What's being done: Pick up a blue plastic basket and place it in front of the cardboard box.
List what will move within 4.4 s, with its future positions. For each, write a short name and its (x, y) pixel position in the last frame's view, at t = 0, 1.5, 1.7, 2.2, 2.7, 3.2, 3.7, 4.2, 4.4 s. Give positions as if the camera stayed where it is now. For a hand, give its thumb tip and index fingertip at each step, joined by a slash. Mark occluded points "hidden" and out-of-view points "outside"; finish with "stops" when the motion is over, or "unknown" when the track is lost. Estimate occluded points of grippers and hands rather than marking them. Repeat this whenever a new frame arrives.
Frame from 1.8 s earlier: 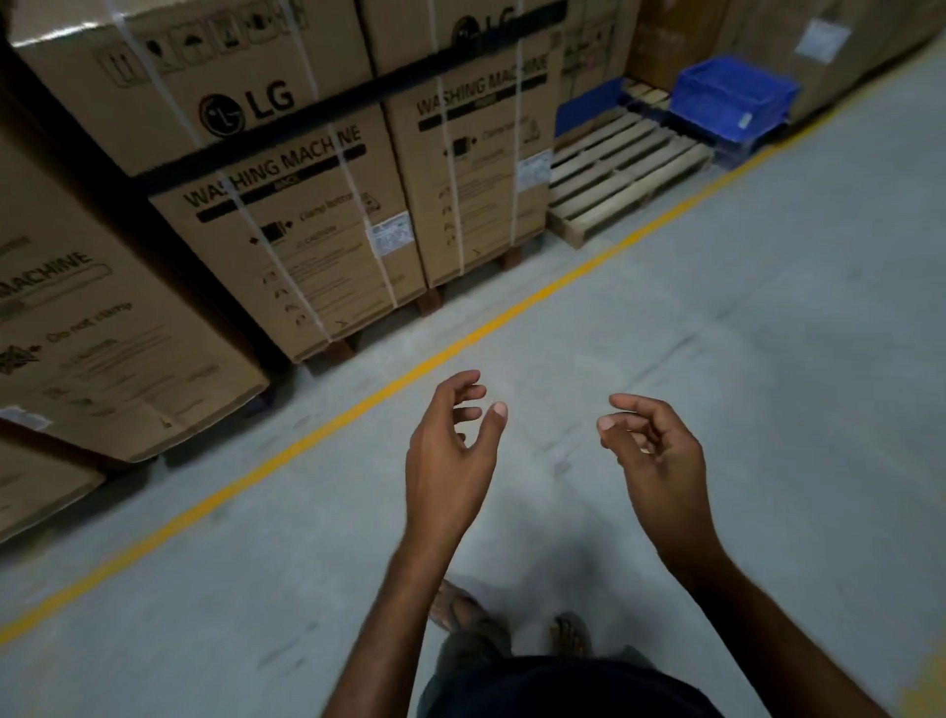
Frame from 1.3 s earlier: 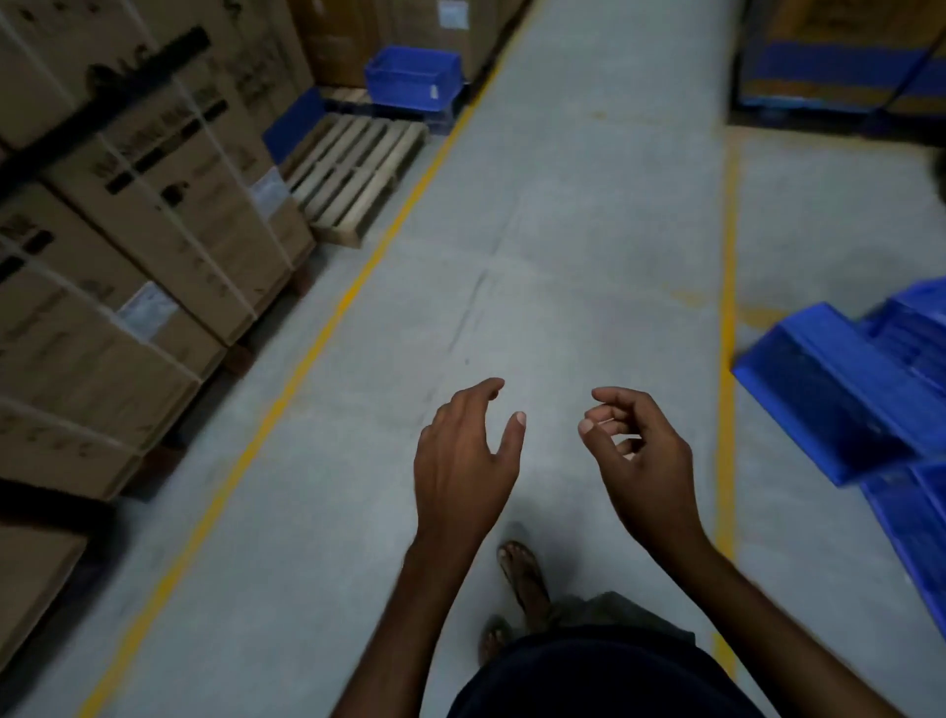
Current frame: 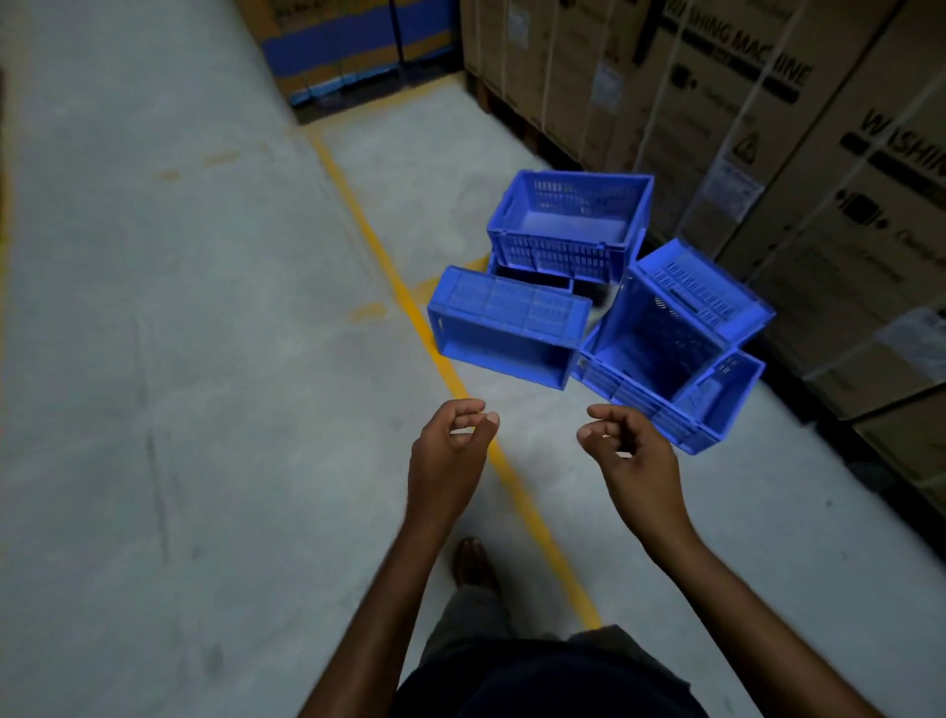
blue plastic basket: (508, 326) (504, 307) (513, 311) (479, 302) (415, 268) (403, 222) (381, 158) (321, 17) (359, 69)
left hand: (490, 411)/(484, 403) (401, 310)/(402, 308) (414, 315)/(415, 316) (417, 292)/(408, 281) (395, 186)/(394, 210) (380, 99)/(362, 141) (381, 20)/(343, 59) outside outside
right hand: (585, 428)/(589, 412) (455, 320)/(465, 295) (467, 330)/(471, 298) (475, 288)/(471, 270) (464, 247)/(459, 231) (442, 166)/(442, 161) (447, 112)/(455, 98) (507, 189)/(496, 200) (508, 183)/(481, 192)

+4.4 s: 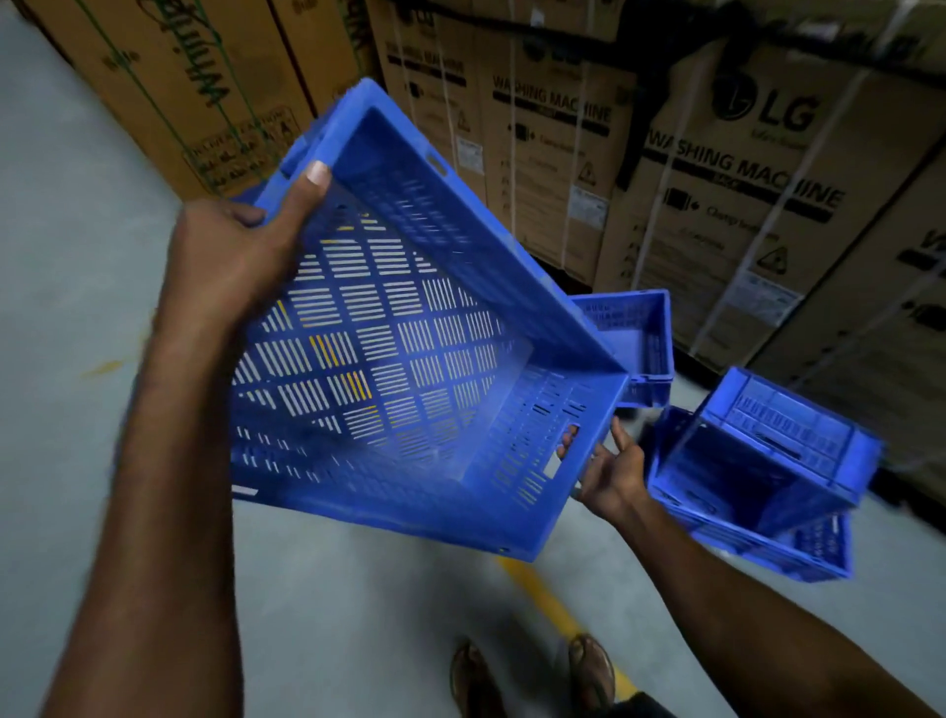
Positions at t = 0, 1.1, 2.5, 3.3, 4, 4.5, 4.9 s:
blue plastic basket: (406, 340) (417, 544) outside hidden hidden outside outside
left hand: (319, 165)/(294, 264) (208, 499)/(219, 550) unknown
right hand: (609, 417)/(575, 431) (546, 394)/(548, 428) outside unknown

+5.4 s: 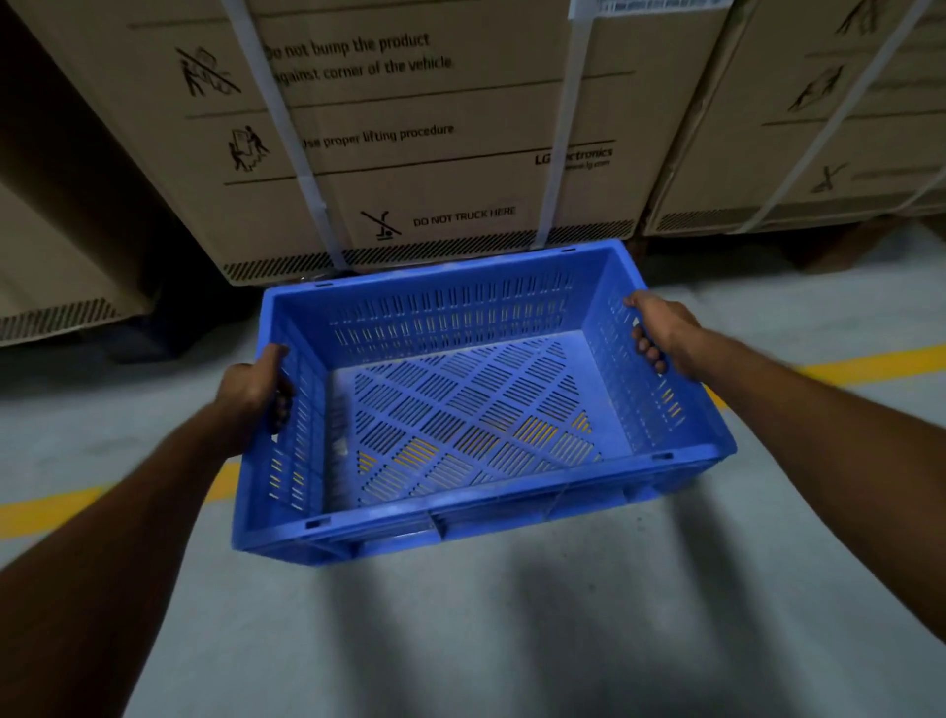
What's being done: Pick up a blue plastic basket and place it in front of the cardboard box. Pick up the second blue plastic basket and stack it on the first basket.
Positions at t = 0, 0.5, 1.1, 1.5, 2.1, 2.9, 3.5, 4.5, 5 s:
blue plastic basket: (476, 403) (491, 415) (485, 414) (488, 417) (487, 406) (487, 406) (487, 406) (487, 406) hidden
left hand: (287, 349)/(291, 390) (292, 370)/(300, 413) (294, 377)/(293, 411) (287, 381)/(292, 416) (29, 381)/(45, 444) unknown
right hand: (624, 300)/(632, 335) (642, 322)/(650, 360) (647, 330)/(655, 362) (652, 338)/(654, 377) (791, 373)/(825, 374) unknown

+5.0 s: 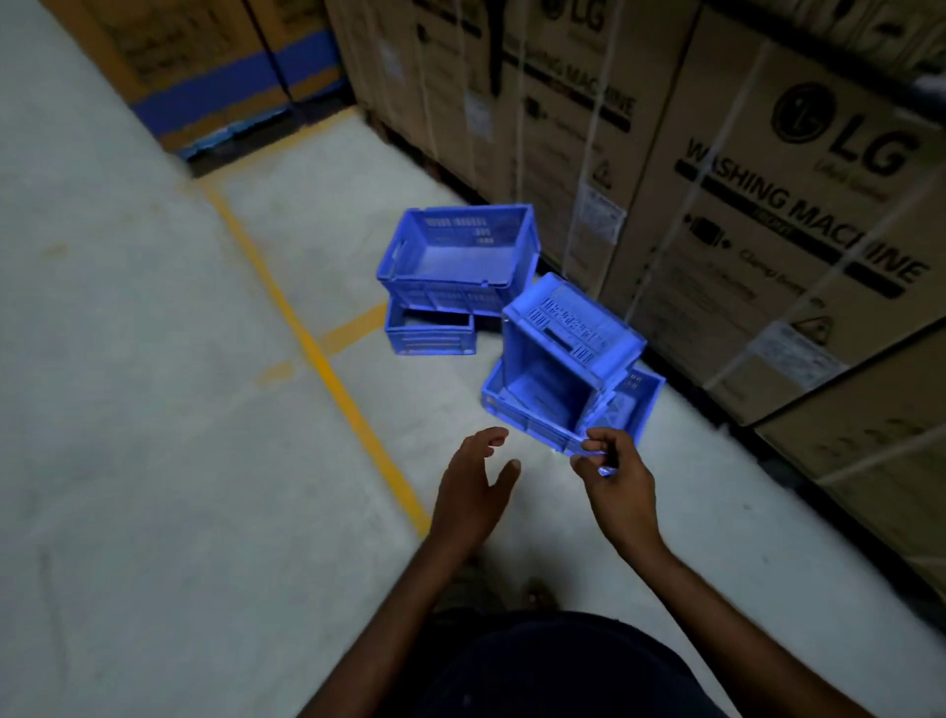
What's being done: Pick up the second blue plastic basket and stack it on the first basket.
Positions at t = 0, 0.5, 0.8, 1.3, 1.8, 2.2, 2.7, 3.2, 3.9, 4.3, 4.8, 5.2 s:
blue plastic basket: (568, 352) (568, 352) (568, 352) (572, 343) (598, 287) (602, 242) (565, 204) (512, 254) (445, 313) (380, 360) (308, 452) (298, 530)
left hand: (515, 460)/(506, 433) (497, 352)/(494, 344) (495, 350)/(493, 349) (498, 353)/(498, 351) (502, 311)/(495, 310) (464, 274)/(455, 287) (360, 194)/(399, 226) (346, 195)/(358, 222) (254, 266)/(271, 295) (138, 379)/(186, 423) (5, 612)/(96, 637) outside
right hand: (578, 457)/(587, 435) (557, 349)/(561, 339) (547, 349)/(555, 336) (539, 346)/(544, 333) (595, 250)/(594, 244) (661, 131)/(663, 136) (698, 83)/(675, 100) (655, 165)/(636, 189) (558, 187)/(556, 215) (473, 219)/(480, 260) (389, 286)/(404, 322) (317, 332)/(345, 361)

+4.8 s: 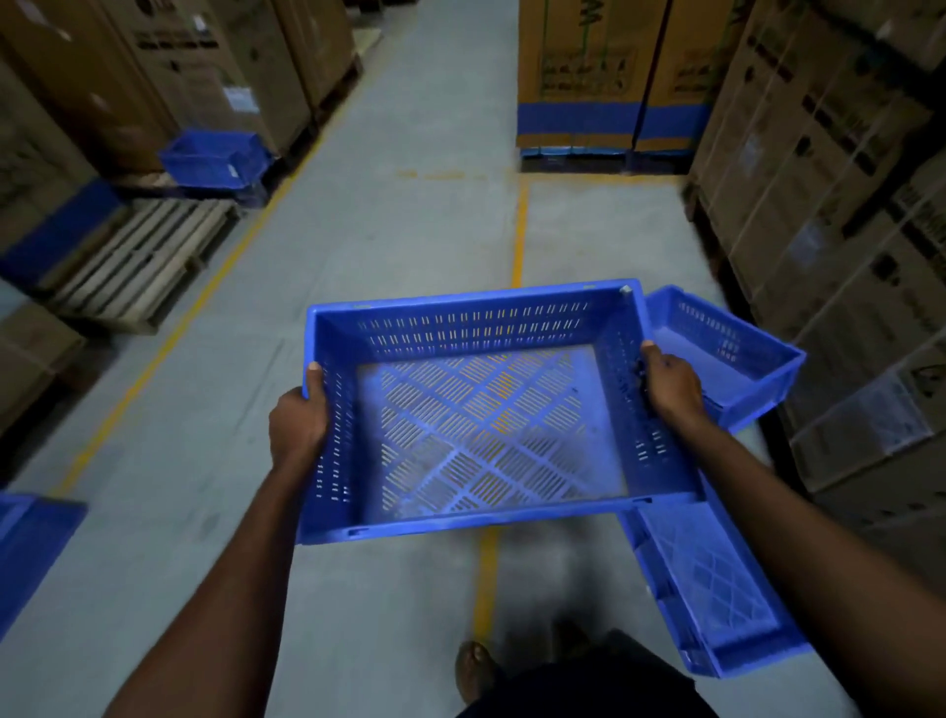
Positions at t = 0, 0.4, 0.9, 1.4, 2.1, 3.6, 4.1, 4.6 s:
blue plastic basket: (491, 412) (448, 460) (331, 529) (35, 614) outside outside outside outside
left hand: (310, 365)/(321, 416) (244, 442)/(260, 488) (63, 610)/(109, 652) outside outside outside outside outside
right hand: (647, 342)/(635, 376) (565, 337)/(568, 371) (424, 360)/(434, 393) (200, 387)/(227, 430) outside/(4, 379) outside outside outside

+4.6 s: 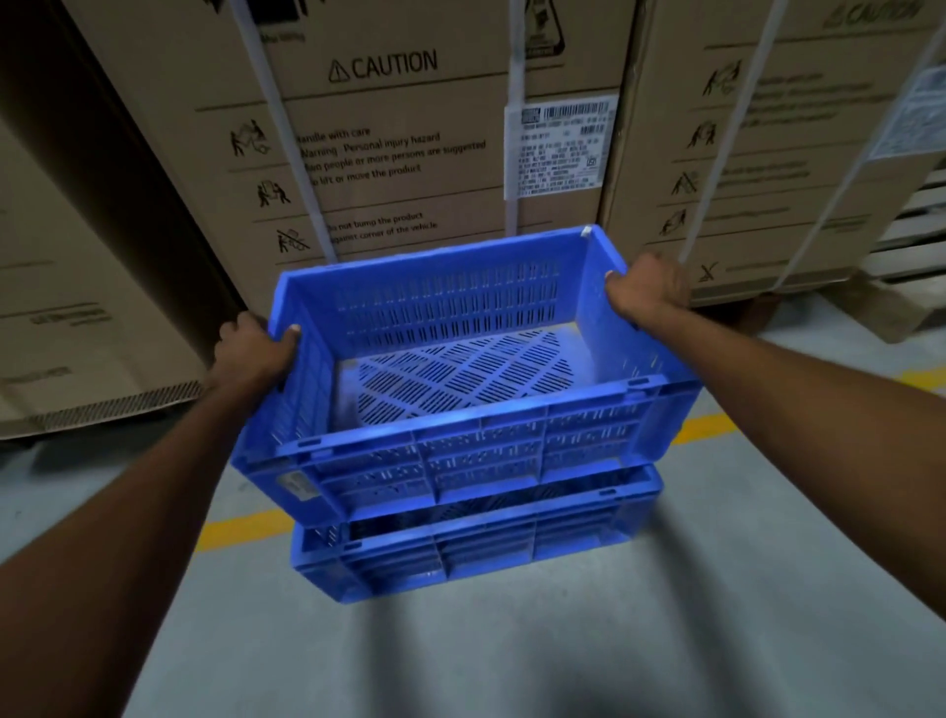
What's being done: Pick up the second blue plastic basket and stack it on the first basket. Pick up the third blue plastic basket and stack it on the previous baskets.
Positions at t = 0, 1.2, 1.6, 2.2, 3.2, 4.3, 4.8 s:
blue plastic basket: (464, 376) (470, 382) (475, 385) (468, 375) (483, 422) stops
left hand: (299, 326)/(270, 338) (377, 469)/(370, 439) (373, 485)/(370, 462) (347, 455)/(337, 425) unknown
right hand: (614, 276)/(628, 281) (544, 439)/(554, 433) (544, 445)/(553, 435) (573, 425)/(551, 380) unknown

